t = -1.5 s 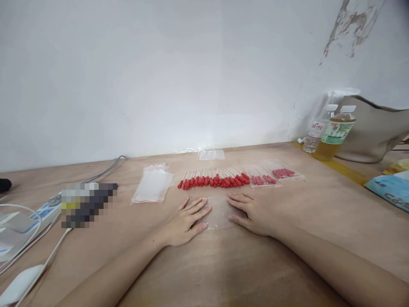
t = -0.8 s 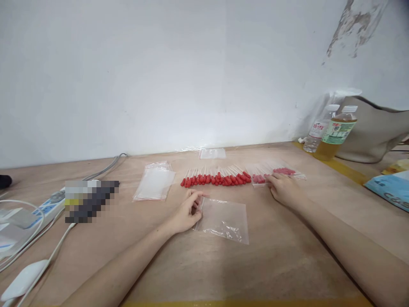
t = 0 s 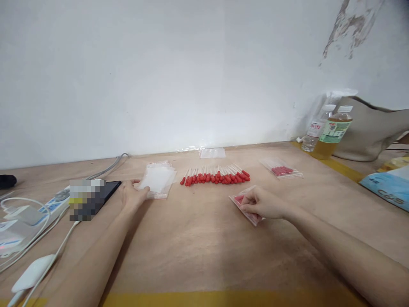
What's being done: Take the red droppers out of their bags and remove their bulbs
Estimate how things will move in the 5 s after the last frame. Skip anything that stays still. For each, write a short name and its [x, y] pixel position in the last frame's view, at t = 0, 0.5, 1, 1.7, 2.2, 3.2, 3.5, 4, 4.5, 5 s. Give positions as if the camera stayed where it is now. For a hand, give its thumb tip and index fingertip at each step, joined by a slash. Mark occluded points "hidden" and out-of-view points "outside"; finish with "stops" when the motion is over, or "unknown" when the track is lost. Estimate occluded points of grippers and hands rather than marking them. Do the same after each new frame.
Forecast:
clear zip bag: [248, 207] [226, 205] [228, 205] [228, 201] [226, 201] [228, 201] [228, 199] [225, 201] stops
pair of red-bulb droppers: hidden hidden hidden hidden hidden hidden [214, 199] [204, 197] [192, 197] [177, 175]
left hand: [147, 187]/[138, 181] [215, 195]/[210, 193] [213, 198]/[208, 189] [205, 201]/[213, 202] [216, 201]/[216, 201] [215, 207]/[218, 204] [213, 202]/[214, 204] [206, 201]/[206, 203] [190, 197]/[189, 195] [182, 176]/[180, 175]
right hand: [242, 209]/[253, 218] [209, 208]/[220, 209] [211, 203]/[216, 207] [228, 194]/[233, 198] [238, 200]/[237, 195] stops

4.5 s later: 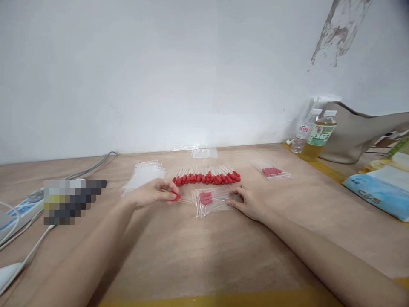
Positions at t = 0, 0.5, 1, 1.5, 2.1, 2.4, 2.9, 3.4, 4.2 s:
pair of red-bulb droppers: [180, 198] [166, 175] [168, 178] [174, 178] [172, 179] [172, 179] [172, 179] [172, 179] hidden
pair of red-bulb droppers: hidden hidden hidden hidden [207, 205] [205, 205] [188, 193] [161, 171] [170, 179]
left hand: [177, 198]/[177, 195] [171, 176]/[170, 175] [173, 176]/[171, 175] [177, 183]/[177, 184] [204, 210]/[202, 203] [199, 209]/[199, 207] [183, 195]/[183, 188] [161, 172]/[165, 169] [194, 197]/[196, 197]

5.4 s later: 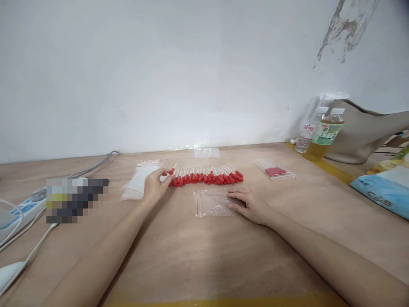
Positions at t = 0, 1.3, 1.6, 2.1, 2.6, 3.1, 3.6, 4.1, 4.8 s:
clear zip bag: [214, 203] [212, 210] [185, 176] [143, 180] stops
clear zip bag: [275, 171] [275, 171] [272, 170] [286, 165] [198, 217] [202, 215] [202, 221] [202, 220] [197, 219]
red-bulb dropper: [172, 171] [170, 179] hidden hidden hidden hidden hidden hidden hidden
left hand: [173, 175]/[172, 171] [204, 214]/[199, 192] [179, 177]/[174, 168] [140, 169]/[122, 158] [210, 202]/[209, 197] [212, 212]/[216, 199] [218, 213]/[225, 213] [214, 212]/[220, 214] [210, 211]/[215, 214]
right hand: [232, 205]/[226, 196] [266, 176]/[270, 169] [276, 178]/[275, 181] [315, 148]/[315, 148] [215, 191]/[220, 194] [219, 215]/[225, 201] [218, 216]/[224, 204] [218, 217]/[223, 205] [218, 214]/[215, 219]

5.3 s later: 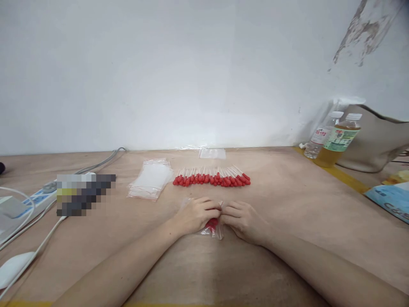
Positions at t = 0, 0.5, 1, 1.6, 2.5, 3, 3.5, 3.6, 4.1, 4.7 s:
pair of red-bulb droppers: hidden hidden hidden [210, 209] [220, 203] [266, 161] [248, 176] stops
left hand: [216, 216]/[219, 218] [206, 204]/[214, 205] [202, 234]/[205, 203] [201, 224]/[204, 202] [202, 224]/[204, 204] [201, 223]/[203, 205] [200, 223]/[204, 207] [200, 223]/[204, 207] [200, 223]/[204, 207] [203, 224]/[209, 208]
right hand: [225, 220]/[221, 224] [229, 225]/[226, 227] [220, 217]/[216, 208] [216, 213]/[213, 208] [224, 206]/[220, 203] [269, 165]/[267, 160] [250, 184]/[245, 174] [251, 182]/[246, 175] [255, 178]/[252, 178] [241, 196]/[240, 197]

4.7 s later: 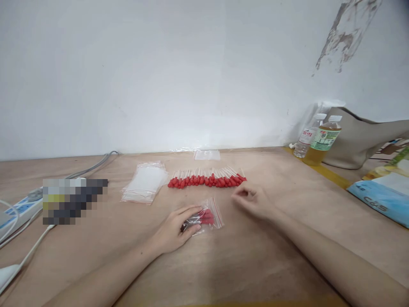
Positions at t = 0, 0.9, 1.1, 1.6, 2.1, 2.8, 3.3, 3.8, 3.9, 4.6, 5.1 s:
clear zip bag: [203, 217] [205, 216] [205, 215] [204, 216] [205, 216] [205, 216] [202, 217] [198, 219] [198, 219] [194, 221] [192, 221]
pair of red-bulb droppers: hidden [215, 209] [230, 196] [252, 173] [248, 178] [247, 179] [247, 179] [247, 179] [247, 179] hidden hidden
red-bulb dropper: hidden [208, 220] [208, 220] [208, 220] [208, 220] [207, 221] [222, 208] [251, 170] [247, 173] [253, 179] [253, 179]
left hand: [198, 226]/[204, 209] [202, 228]/[206, 202] [201, 227]/[207, 204] [202, 228]/[208, 207] [202, 229]/[208, 208] [202, 230]/[204, 202] [200, 237]/[210, 215] [210, 233]/[220, 212] [211, 240]/[222, 217] [190, 206]/[185, 204] [183, 210]/[175, 212]
right hand: [235, 196]/[234, 197] [218, 211]/[220, 207] [238, 195]/[238, 192] [256, 177]/[252, 174] [253, 180]/[249, 179] [217, 222]/[215, 222] [227, 210]/[228, 209] [255, 173]/[257, 172] [250, 176]/[251, 175] [234, 197]/[227, 192] [223, 208]/[215, 196]

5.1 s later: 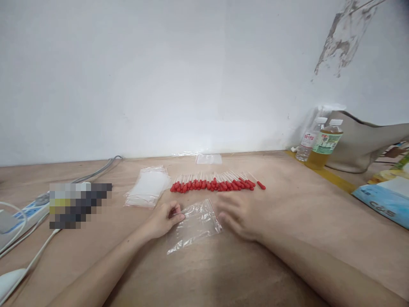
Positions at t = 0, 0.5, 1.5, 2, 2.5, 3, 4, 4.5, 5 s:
clear zip bag: [195, 225] [152, 185] [146, 185] stops
red-bulb dropper: [259, 183] [256, 184] [235, 178] [208, 199] [210, 205] [210, 205] [238, 195] stops
left hand: [186, 213]/[178, 216] [135, 186]/[126, 185] [188, 208]/[190, 193] [205, 202]/[206, 201] [205, 205]/[205, 207] [206, 207]/[205, 209] [191, 201]/[195, 204] [204, 212]/[206, 203] [210, 193]/[209, 187]
right hand: [226, 211]/[218, 200] [257, 182]/[263, 186] [240, 178]/[242, 176] [216, 201]/[212, 200] [213, 210]/[212, 207] [211, 209]/[210, 209] [239, 198]/[241, 199] [236, 200]/[236, 199] [235, 201]/[239, 192]

